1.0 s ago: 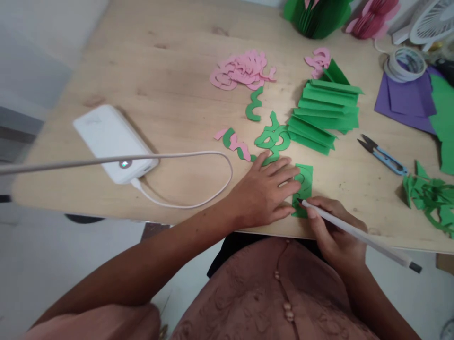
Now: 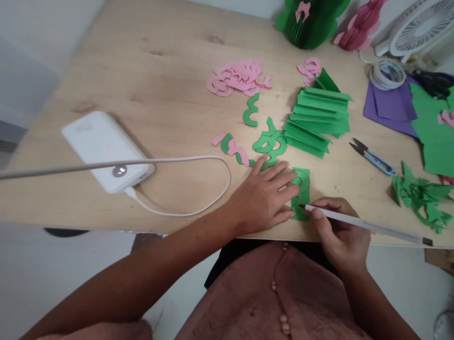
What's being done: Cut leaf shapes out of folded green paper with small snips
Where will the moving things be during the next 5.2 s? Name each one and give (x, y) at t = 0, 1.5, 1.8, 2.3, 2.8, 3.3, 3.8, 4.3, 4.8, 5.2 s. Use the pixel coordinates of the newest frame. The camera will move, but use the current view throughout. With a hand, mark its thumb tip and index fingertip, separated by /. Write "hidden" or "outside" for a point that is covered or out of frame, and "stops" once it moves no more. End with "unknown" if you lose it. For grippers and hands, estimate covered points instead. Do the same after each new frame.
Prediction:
white pen: (366, 224) (360, 211) (354, 206) (353, 204) (352, 203) (351, 203) (353, 204) (354, 206) (352, 206) (356, 207)
right hand: (313, 208)/(313, 208) (310, 202)/(310, 208) stops

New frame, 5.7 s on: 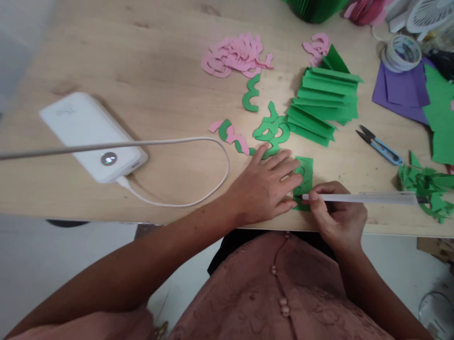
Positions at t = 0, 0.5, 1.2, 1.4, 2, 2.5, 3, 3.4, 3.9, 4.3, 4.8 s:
white pen: (362, 198) (359, 198) (364, 199) (365, 199) (366, 199) (368, 198) (369, 198) (368, 199) (386, 213) (379, 215) (367, 203)
right hand: (309, 192)/(310, 198) (309, 192)/(309, 198) (311, 191)/(311, 196) (312, 190)/(312, 196) (314, 190)/(313, 196) (315, 188)/(314, 196) (316, 187)/(315, 194) (314, 187)/(314, 194) (326, 195)/(325, 200) (323, 195)/(322, 199) (316, 189)/(316, 194)

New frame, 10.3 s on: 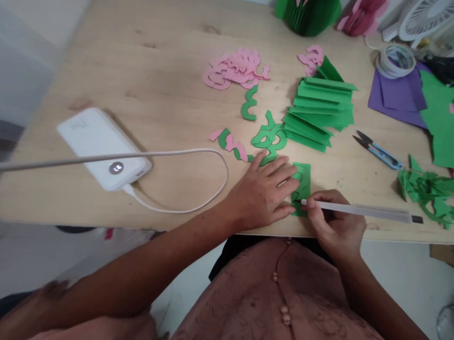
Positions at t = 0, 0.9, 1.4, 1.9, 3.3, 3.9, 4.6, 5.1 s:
white pen: (360, 211) (383, 250) (364, 211) (361, 205) (361, 208) stops
right hand: (308, 199)/(308, 204) (325, 216)/(317, 203) (316, 199)/(317, 204) (312, 197)/(313, 202) stops

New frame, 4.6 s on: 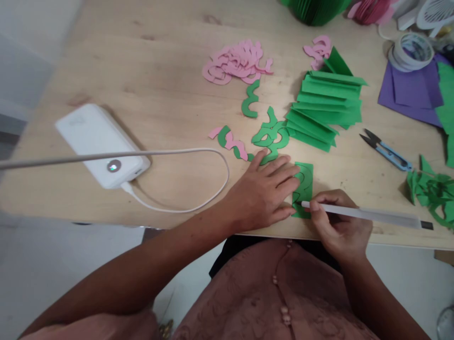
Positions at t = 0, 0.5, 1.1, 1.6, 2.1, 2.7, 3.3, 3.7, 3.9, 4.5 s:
white pen: (365, 214) (369, 214) (387, 218) (346, 259) (328, 255) (322, 249) (319, 246) (335, 255) (340, 255) (326, 238)
folded green paper strip: (304, 190) (304, 190) (303, 190) (303, 191) (304, 191) (306, 194) (308, 197) (311, 204) (313, 205) (309, 200)
right hand: (311, 201)/(313, 207) (313, 199)/(314, 205) (331, 197)/(330, 197) (316, 221)/(309, 209) (310, 218)/(303, 208) (308, 216)/(304, 209) (309, 218)/(305, 207) (321, 222)/(317, 213) (326, 224)/(324, 213) (319, 215)/(314, 201)

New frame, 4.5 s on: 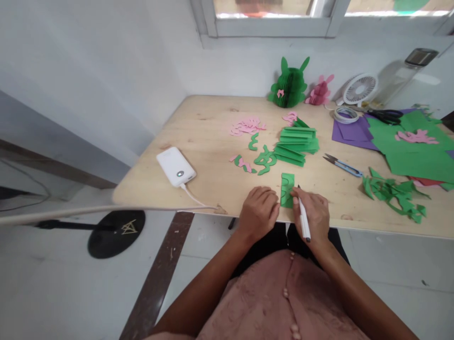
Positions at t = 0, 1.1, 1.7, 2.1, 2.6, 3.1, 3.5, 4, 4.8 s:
white pen: (303, 215) (301, 215) (298, 217) (297, 218) (297, 218) (292, 214) (292, 215) (317, 202) (309, 186)
green wavy paper template: (285, 190) (283, 193) (270, 185) (273, 183) stops
left hand: (278, 205)/(280, 204) (277, 200)/(276, 200) (261, 194)/(260, 195) (278, 203)/(278, 205) (278, 205)/(278, 206) (278, 209)/(280, 208) (278, 209)/(280, 209) (274, 202)/(279, 203) (280, 181)/(283, 176)
right hand: (295, 200)/(291, 190) (295, 201)/(290, 191) (294, 201)/(289, 193) (294, 201)/(289, 192) (293, 202)/(289, 192) (291, 203)/(288, 192) (290, 202)/(286, 191) (315, 191)/(305, 181) (315, 192)/(305, 184)

